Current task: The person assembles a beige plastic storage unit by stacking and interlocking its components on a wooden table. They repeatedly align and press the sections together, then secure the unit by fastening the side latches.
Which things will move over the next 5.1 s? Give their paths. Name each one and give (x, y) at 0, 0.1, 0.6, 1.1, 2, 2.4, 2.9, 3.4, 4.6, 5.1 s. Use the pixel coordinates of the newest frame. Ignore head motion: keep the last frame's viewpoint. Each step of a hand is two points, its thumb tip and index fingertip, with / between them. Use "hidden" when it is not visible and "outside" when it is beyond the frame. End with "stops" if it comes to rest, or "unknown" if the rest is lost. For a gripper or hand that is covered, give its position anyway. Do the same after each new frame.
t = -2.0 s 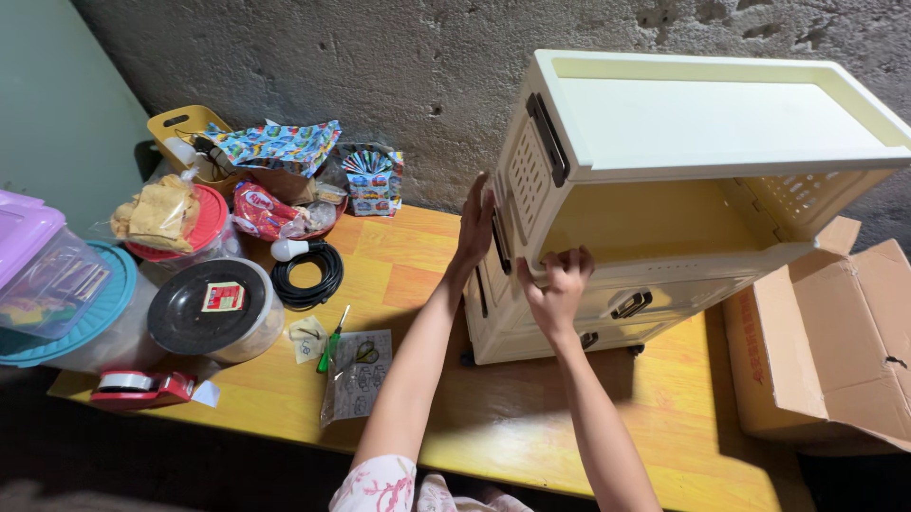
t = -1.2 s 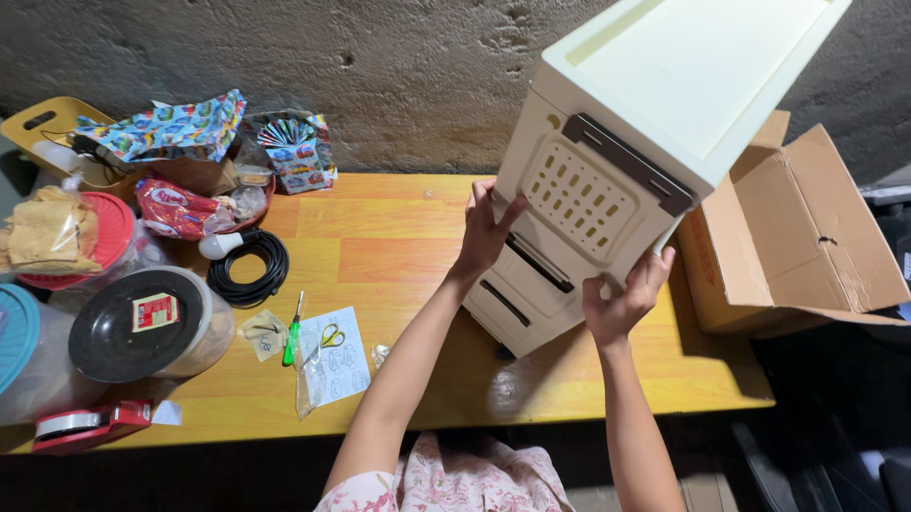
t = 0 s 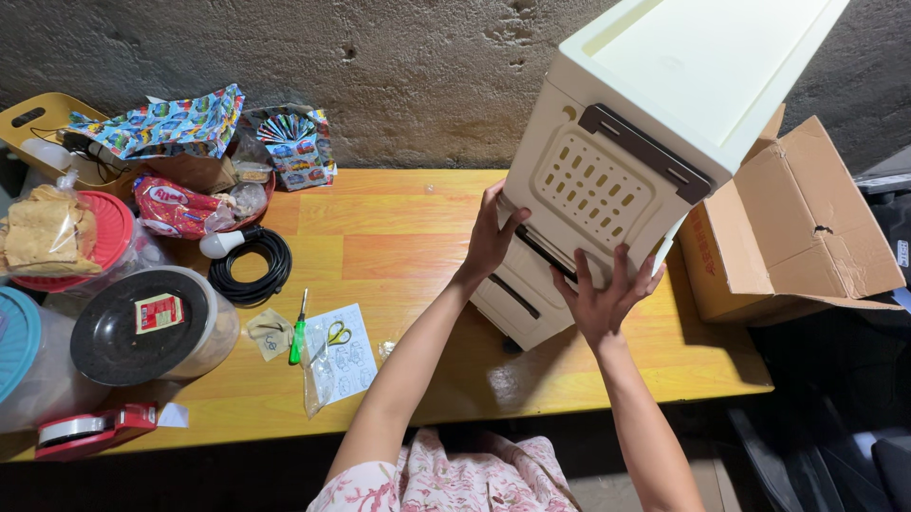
left hand: (527, 209)/(511, 180) (527, 210)/(511, 180) (527, 216)/(511, 176) (532, 229)/(507, 180) (522, 224)/(504, 180) (513, 234)/(503, 182) (518, 227)/(503, 181) (527, 236)/(522, 220) (530, 236)/(501, 189) (529, 237)/(499, 185)
right hand: (554, 271)/(579, 252) (554, 271)/(576, 253) (562, 269)/(590, 259) (565, 258)/(627, 250) (567, 270)/(578, 269) (563, 277)/(573, 277) (565, 271)/(579, 271) (567, 268)/(600, 266) (561, 262)/(635, 244) (560, 266)/(640, 246)

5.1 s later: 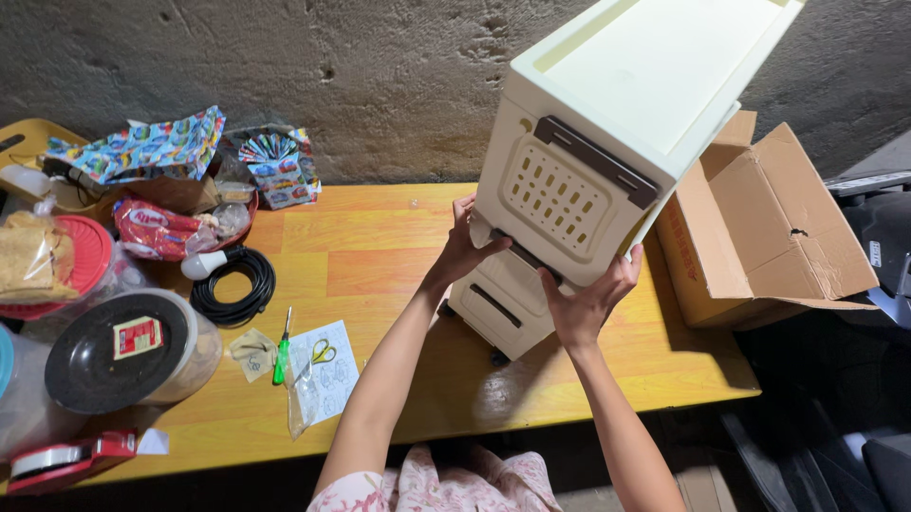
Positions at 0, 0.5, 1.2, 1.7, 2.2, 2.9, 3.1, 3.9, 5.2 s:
left hand: (511, 243)/(480, 192) (512, 242)/(488, 189) (513, 239)/(490, 194) (503, 230)/(484, 189) (491, 250)/(480, 192) (481, 247)/(473, 237) (500, 253)/(498, 255) (511, 244)/(501, 249) (513, 245)/(494, 240)
right hand: (541, 271)/(616, 248) (539, 266)/(616, 245) (540, 263)/(613, 244) (546, 262)/(619, 243) (536, 275)/(627, 239) (542, 282)/(543, 276) (542, 283)/(545, 277) (543, 277)/(553, 275) (545, 275)/(552, 272)

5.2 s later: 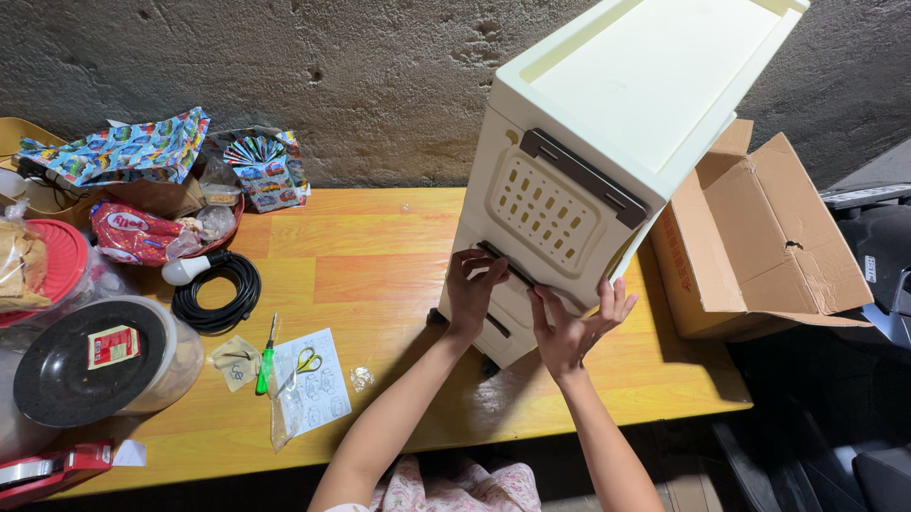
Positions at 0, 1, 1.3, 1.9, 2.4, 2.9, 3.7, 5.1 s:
left hand: (503, 260)/(484, 254) (507, 265)/(459, 236) (511, 260)/(469, 206) (502, 257)/(466, 206) (499, 247)/(469, 206) (509, 270)/(470, 236) (502, 269)/(483, 240) (513, 267)/(483, 241)
right hand: (535, 292)/(543, 290) (534, 289)/(547, 292) (534, 288)/(555, 290) (533, 288)/(597, 284) (535, 285)/(608, 277) (600, 292)/(613, 256) (585, 278)/(586, 246) (589, 270)/(583, 250)

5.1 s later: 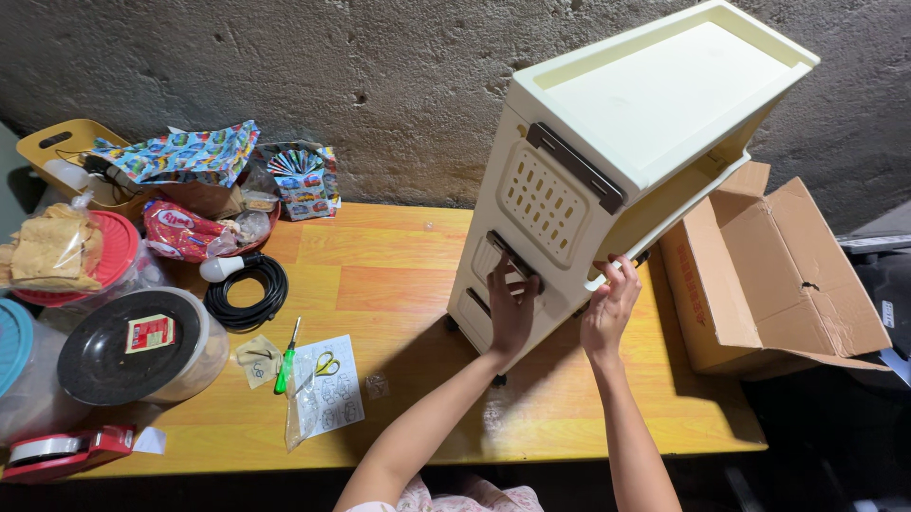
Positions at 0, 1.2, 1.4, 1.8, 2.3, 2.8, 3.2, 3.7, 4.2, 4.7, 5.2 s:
beige plastic storage unit: (601, 192) (616, 208) (609, 214) (578, 202) (589, 201) (580, 205) (558, 213) (544, 202) (534, 199) (584, 203) (648, 215)
left hand: (534, 278)/(507, 253) (575, 268)/(587, 242) (570, 264)/(582, 249) (490, 254)/(515, 223) (618, 277)/(618, 234) (613, 282)/(607, 245) (565, 273)/(560, 227) (593, 252)/(518, 240) (589, 254)/(511, 243) (588, 254)/(526, 230) (597, 240)/(566, 215)
right hand: (606, 282)/(601, 265) (610, 268)/(615, 250) (604, 269)/(614, 254) (636, 260)/(646, 233) (641, 278)/(640, 259) (712, 262)/(720, 260) (662, 272)/(670, 271) (726, 224)/(704, 227) (676, 212)/(659, 210) (732, 244)/(714, 229) (768, 307)/(755, 312)

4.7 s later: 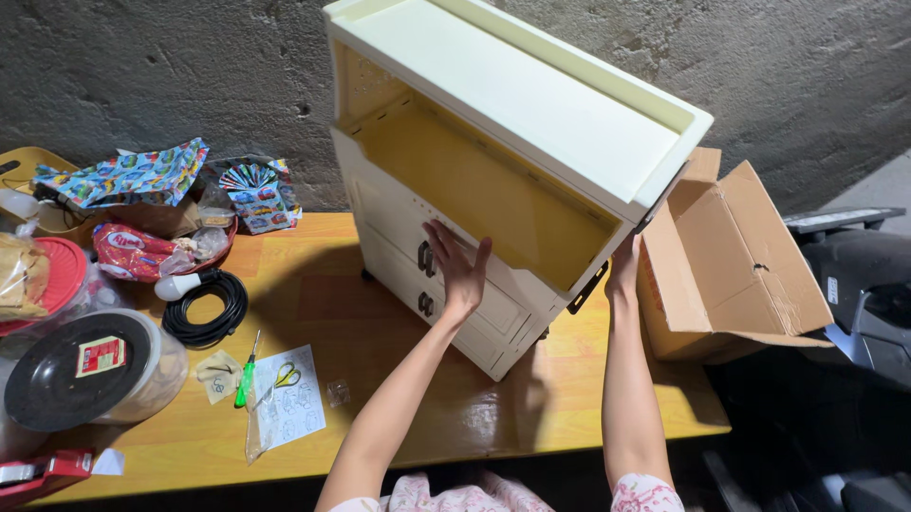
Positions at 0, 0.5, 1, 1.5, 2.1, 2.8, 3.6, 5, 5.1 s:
beige plastic storage unit: (491, 192) (554, 201) (591, 212) (587, 213) (581, 210) (583, 212) (588, 209) stops
left hand: (488, 241)/(432, 221) (501, 227)/(476, 204) (512, 213)/(507, 197) (526, 279)/(499, 217) (506, 251)/(492, 196) (507, 252)/(489, 201) (509, 299)/(511, 289) (512, 285)/(509, 277) (511, 286)/(510, 278)
right hand: (632, 226)/(622, 213) (668, 284)/(661, 290) (651, 304)/(656, 313) (620, 298)/(643, 307) (552, 308)/(583, 311) (553, 310)/(566, 312) (559, 314)/(574, 311) (566, 302)/(574, 305) (566, 303)/(572, 306)

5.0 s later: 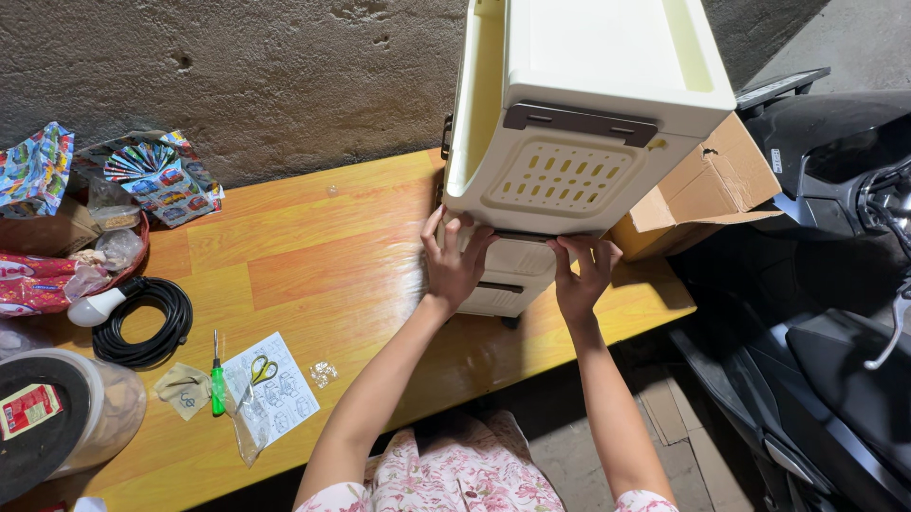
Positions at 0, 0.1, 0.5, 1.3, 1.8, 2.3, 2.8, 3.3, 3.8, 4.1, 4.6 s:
left hand: (491, 234)/(487, 227) (490, 235)/(488, 228) (489, 249)/(482, 237) (492, 245)/(492, 236) (497, 232)/(483, 214) (503, 231)/(445, 178) (503, 228)/(444, 179) (503, 231)/(447, 178) (505, 229)/(444, 182) (503, 232)/(442, 182) (471, 276)/(430, 252)
right hand: (549, 239)/(559, 242) (549, 240)/(558, 242) (546, 257)/(548, 258) (544, 250)/(552, 244) (549, 241)/(563, 236) (550, 236)/(605, 211) (552, 234)/(605, 215) (555, 232)/(596, 207) (556, 230)/(598, 207) (553, 234)/(602, 212) (514, 291)/(518, 277)

